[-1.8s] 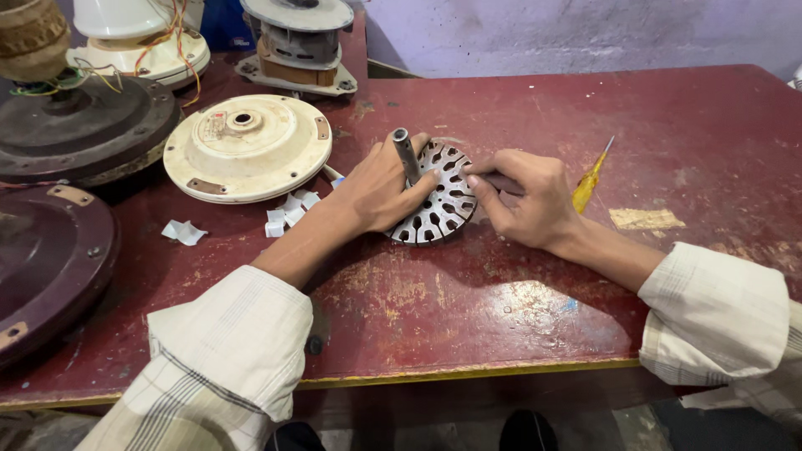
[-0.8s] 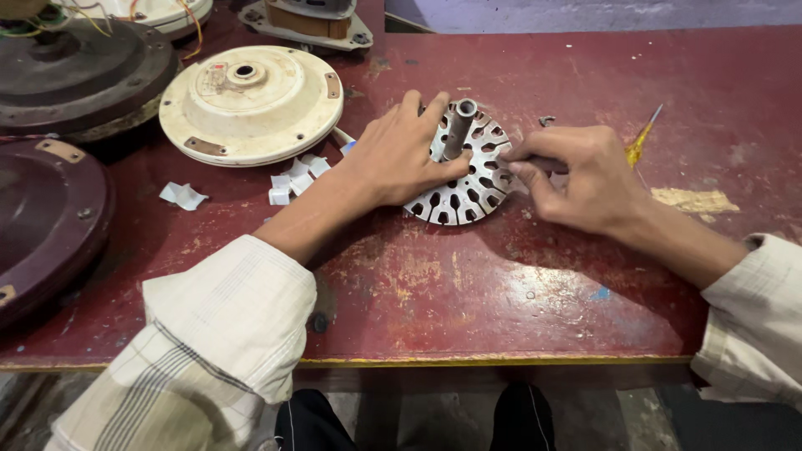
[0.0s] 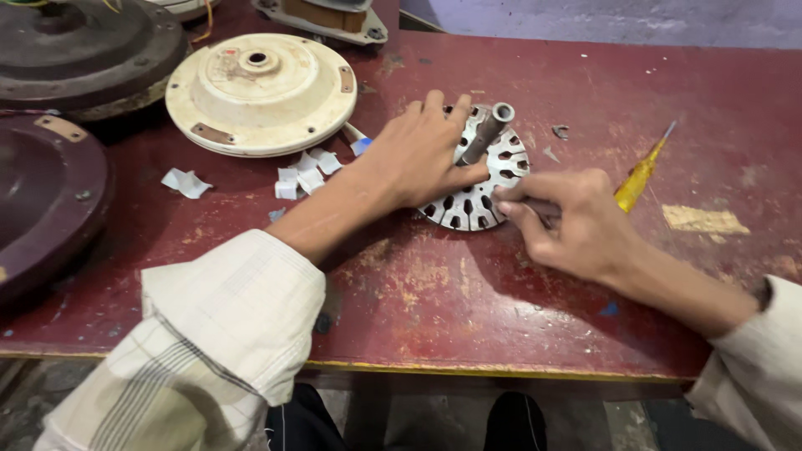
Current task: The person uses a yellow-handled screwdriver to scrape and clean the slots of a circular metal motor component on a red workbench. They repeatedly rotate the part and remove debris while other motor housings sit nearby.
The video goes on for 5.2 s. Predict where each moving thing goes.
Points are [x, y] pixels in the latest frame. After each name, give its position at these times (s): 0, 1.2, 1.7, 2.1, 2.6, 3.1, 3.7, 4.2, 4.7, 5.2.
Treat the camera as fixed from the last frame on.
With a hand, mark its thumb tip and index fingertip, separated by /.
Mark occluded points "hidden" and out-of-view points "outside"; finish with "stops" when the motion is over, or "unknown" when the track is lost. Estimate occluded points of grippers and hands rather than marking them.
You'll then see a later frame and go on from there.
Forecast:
thin dark metal scraping tool: [540, 207] [542, 221] [542, 207] [539, 215] [534, 216] [527, 194] [544, 214] [541, 226] [541, 220] [553, 191]
right hand: [514, 205]/[501, 194] [511, 214]/[495, 202] [523, 205]/[508, 201] [514, 211]/[498, 199] [518, 219]/[500, 205] [511, 205]/[496, 199] [519, 215]/[501, 209] [526, 232]/[507, 219] [508, 213]/[492, 203] [534, 199]/[528, 186]

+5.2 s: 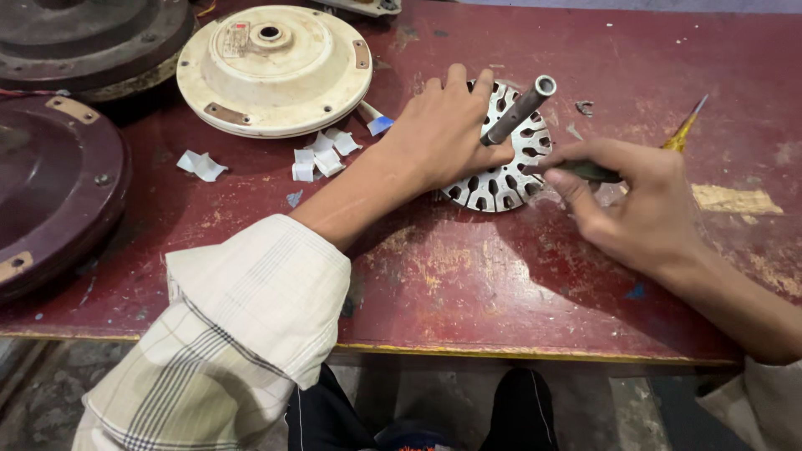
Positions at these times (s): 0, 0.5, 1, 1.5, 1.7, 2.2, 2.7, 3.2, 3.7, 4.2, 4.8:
thin dark metal scraping tool: [579, 169] [562, 208] [564, 221] [557, 215] [561, 201] [557, 200] [560, 186] hidden hidden hidden hidden
right hand: [559, 178]/[552, 163] [563, 216]/[525, 193] [554, 221]/[516, 197] [566, 224]/[526, 200] [556, 207]/[521, 192] [560, 205]/[524, 190] [551, 200]/[517, 177] [557, 199]/[519, 177] [559, 206]/[521, 180] stops

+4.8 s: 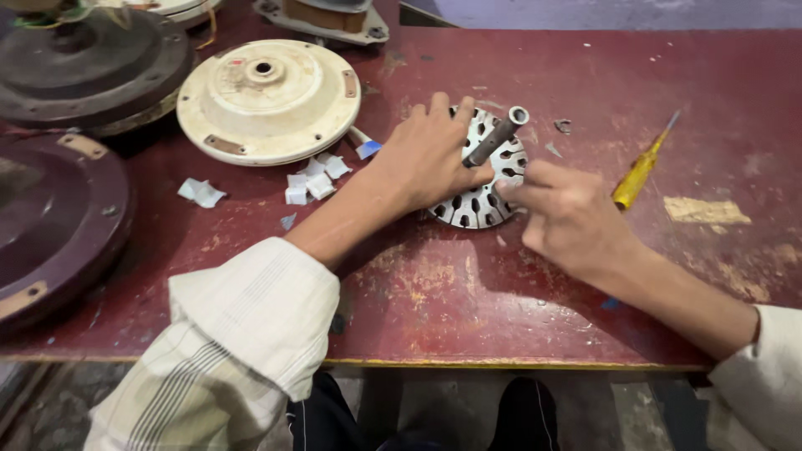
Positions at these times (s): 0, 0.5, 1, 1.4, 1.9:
thin dark metal scraping tool: hidden hidden [538, 196] [557, 205] hidden
right hand: [542, 220]/[506, 197] [543, 213]/[509, 197] [549, 219]/[513, 199] [557, 224]/[518, 201] [531, 242]/[499, 212]

